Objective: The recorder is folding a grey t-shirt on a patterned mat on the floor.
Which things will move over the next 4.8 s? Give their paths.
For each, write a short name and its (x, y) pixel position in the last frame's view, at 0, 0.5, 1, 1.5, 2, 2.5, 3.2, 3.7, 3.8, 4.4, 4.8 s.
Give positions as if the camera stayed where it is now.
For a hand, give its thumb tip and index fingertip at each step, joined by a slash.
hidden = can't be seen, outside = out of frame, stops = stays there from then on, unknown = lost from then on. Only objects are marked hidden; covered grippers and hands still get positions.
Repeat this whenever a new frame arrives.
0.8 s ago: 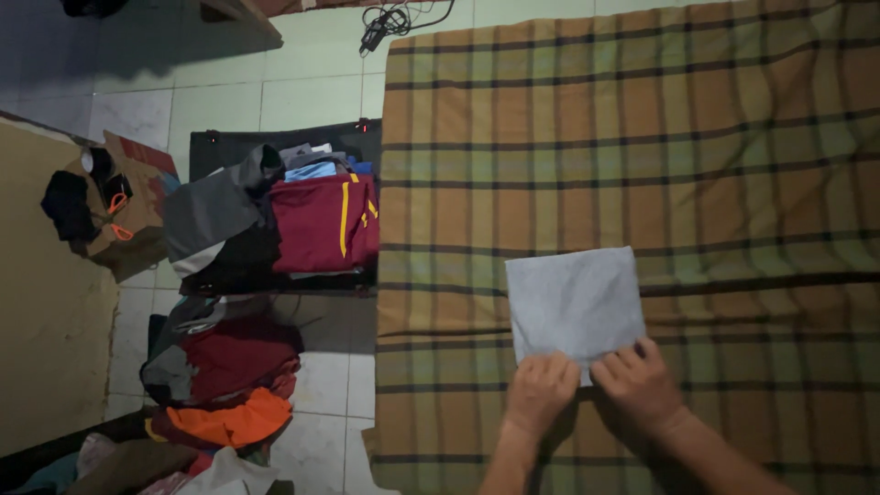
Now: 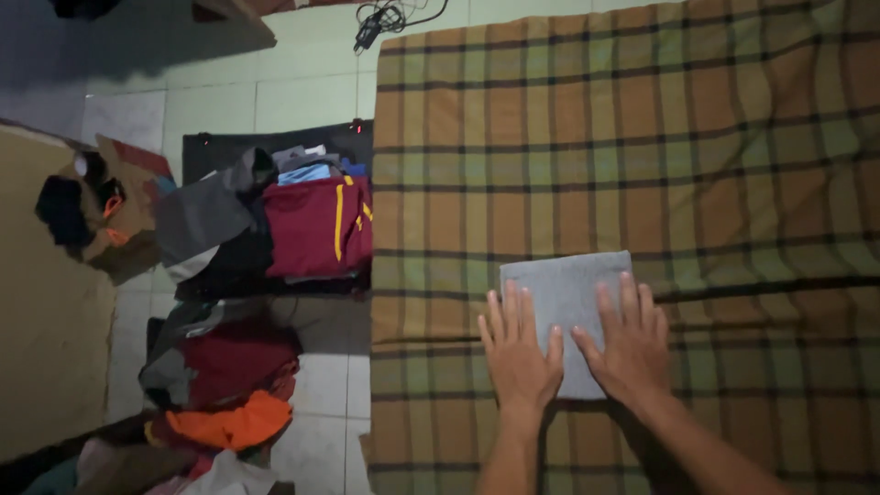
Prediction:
grey t-shirt: (569, 325) (569, 307) (573, 323) (542, 325) (497, 373) (462, 365) (408, 327) (376, 313) (369, 314) (342, 298) (267, 282)
left hand: (558, 330)/(529, 290) (548, 345)/(507, 307) (546, 345)/(518, 317) (505, 339)/(477, 311) (461, 392)/(440, 364) (419, 387)/(403, 356) (350, 352)/(338, 323) (320, 342)/(309, 318) (314, 344)/(303, 320) (290, 317)/(280, 298) (210, 297)/(206, 275)
right hand: (579, 331)/(601, 286) (596, 325)/(632, 277) (606, 330)/(636, 278) (578, 336)/(579, 312) (526, 390)/(524, 364) (482, 383)/(487, 360) (417, 335)/(426, 313) (382, 315)/(387, 296) (376, 317)/(379, 297) (337, 300)/(343, 282) (252, 280)/(262, 266)

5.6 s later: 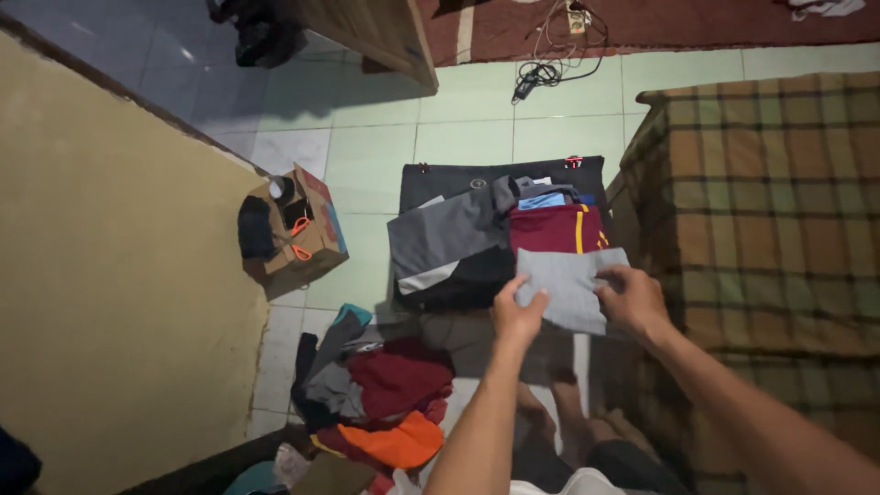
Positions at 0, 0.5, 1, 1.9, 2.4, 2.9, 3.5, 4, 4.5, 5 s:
grey t-shirt: (572, 289) (576, 265) (573, 255) (551, 262) (551, 262) (551, 262) (551, 262) hidden hidden hidden
dark red shirt: (400, 378) (400, 378) (400, 378) (400, 378) (400, 378) (400, 378) (400, 378) (400, 378) (390, 381) (362, 375)
left hand: (545, 292)/(524, 276) (550, 273)/(525, 256) (554, 262)/(532, 244) (544, 309)/(541, 280) (519, 307)/(508, 278) (437, 350)/(416, 329) (377, 406)/(361, 395) (367, 404)/(356, 401) (373, 407)/(369, 410) (339, 369)/(342, 358)
right hand: (599, 289)/(600, 276) (610, 258)/(610, 243) (608, 243)/(605, 232) (582, 297)/(568, 269) (553, 294)/(541, 270) (469, 319)/(460, 307) (400, 365)/(388, 353) (375, 362)/(364, 355) (381, 374)/(372, 370) (358, 352)/(345, 343)

